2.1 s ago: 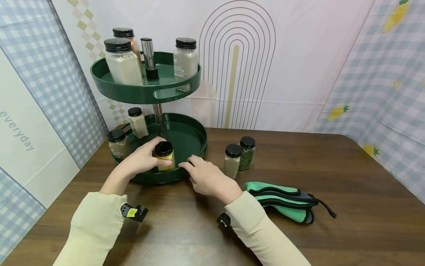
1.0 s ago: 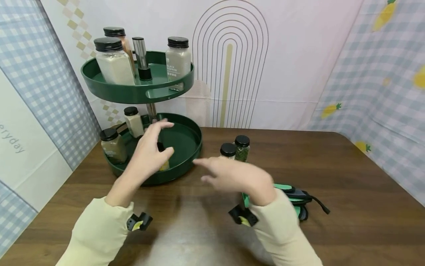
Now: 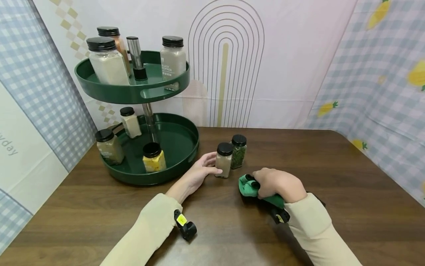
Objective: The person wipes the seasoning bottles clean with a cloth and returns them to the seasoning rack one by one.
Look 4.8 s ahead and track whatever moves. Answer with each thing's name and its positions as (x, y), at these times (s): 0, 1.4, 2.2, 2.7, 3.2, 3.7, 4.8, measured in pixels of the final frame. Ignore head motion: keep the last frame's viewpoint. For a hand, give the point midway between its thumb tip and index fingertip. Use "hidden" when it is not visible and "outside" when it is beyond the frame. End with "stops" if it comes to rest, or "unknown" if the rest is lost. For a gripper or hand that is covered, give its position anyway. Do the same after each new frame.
beige spice jar with black lid: (223, 160) (223, 193) (227, 190) (227, 193) (224, 193) (223, 189) (223, 192)
green cloth with black trim: (256, 189) (240, 174) (253, 166) (243, 174) (242, 172) (251, 166) (251, 170)
left hand: (222, 161) (227, 187) (230, 190) (230, 189) (228, 189) (226, 190) (226, 194)
right hand: (257, 187) (240, 169) (257, 162) (244, 168) (244, 167) (252, 160) (253, 166)

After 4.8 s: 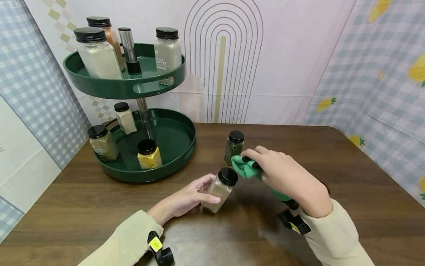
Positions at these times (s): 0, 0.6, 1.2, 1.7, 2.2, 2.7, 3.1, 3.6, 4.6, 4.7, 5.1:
green cloth with black trim: (248, 168) (234, 173) (241, 169) (233, 170) (238, 173) (248, 172) (230, 171) (238, 169) (257, 177) (257, 164) (239, 169)
right hand: (251, 163) (239, 168) (246, 166) (240, 162) (244, 170) (250, 166) (236, 165) (243, 164) (258, 171) (258, 159) (240, 161)

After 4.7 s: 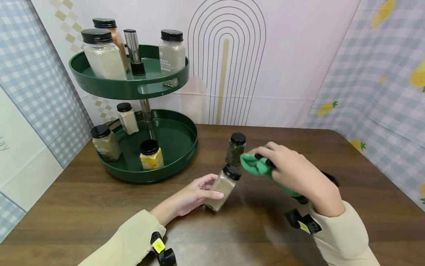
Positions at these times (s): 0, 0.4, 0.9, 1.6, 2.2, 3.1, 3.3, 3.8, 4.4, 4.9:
beige spice jar with black lid: (222, 188) (219, 187) (219, 184) (216, 183) (219, 185) (221, 189) (218, 184) (215, 183) stops
green cloth with black trim: (259, 166) (241, 170) (253, 175) (239, 172) (247, 162) (252, 175) (249, 164) (236, 174) (240, 172) (248, 164)
left hand: (225, 189) (224, 185) (223, 182) (221, 178) (223, 184) (223, 189) (223, 182) (221, 179) (220, 177) (219, 176)
right hand: (260, 161) (242, 162) (256, 170) (246, 168) (248, 157) (254, 170) (249, 159) (241, 170) (246, 168) (250, 160)

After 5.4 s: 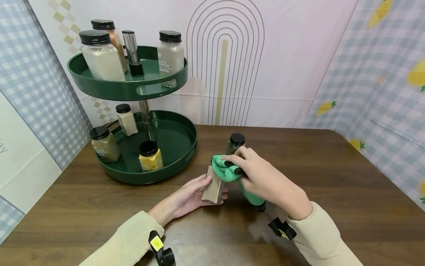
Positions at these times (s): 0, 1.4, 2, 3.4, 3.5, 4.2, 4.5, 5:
green cloth with black trim: (230, 171) (233, 174) (226, 182) (229, 171) (229, 172) (226, 191) (228, 204) (243, 174)
right hand: (233, 164) (239, 169) (234, 178) (237, 167) (236, 167) (234, 186) (235, 198) (246, 170)

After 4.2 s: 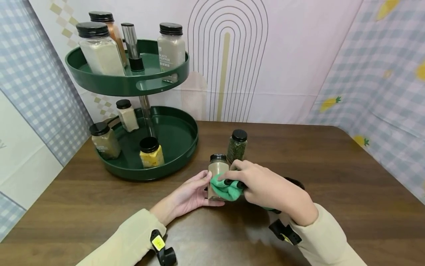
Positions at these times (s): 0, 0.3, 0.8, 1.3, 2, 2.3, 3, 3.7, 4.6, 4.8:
green cloth with black trim: (228, 188) (230, 201) (245, 171) (237, 175) (240, 217) (240, 185) (228, 182) (224, 212) (237, 167) (234, 167)
right hand: (236, 183) (237, 195) (249, 167) (243, 171) (242, 210) (243, 179) (235, 180) (231, 209) (242, 161) (241, 162)

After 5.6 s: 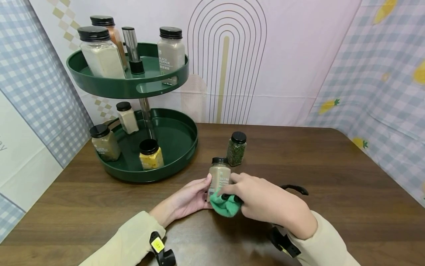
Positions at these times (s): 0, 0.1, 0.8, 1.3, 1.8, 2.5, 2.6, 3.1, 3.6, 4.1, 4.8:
beige spice jar with black lid: (219, 180) (219, 182) (219, 185) (218, 182) (220, 183) (221, 190) (221, 191) (222, 192) (222, 181) (220, 182) (217, 179)
green cloth with black trim: (226, 205) (228, 216) (229, 169) (229, 185) (230, 213) (232, 172) (232, 173) (233, 181) (227, 201) (233, 220) (235, 165)
left hand: (219, 176) (219, 175) (219, 173) (218, 173) (216, 178) (215, 182) (215, 182) (216, 184) (215, 181) (216, 177) (218, 173)
right hand: (234, 201) (234, 206) (237, 165) (237, 182) (237, 208) (241, 168) (241, 169) (242, 178) (235, 197) (234, 209) (239, 160)

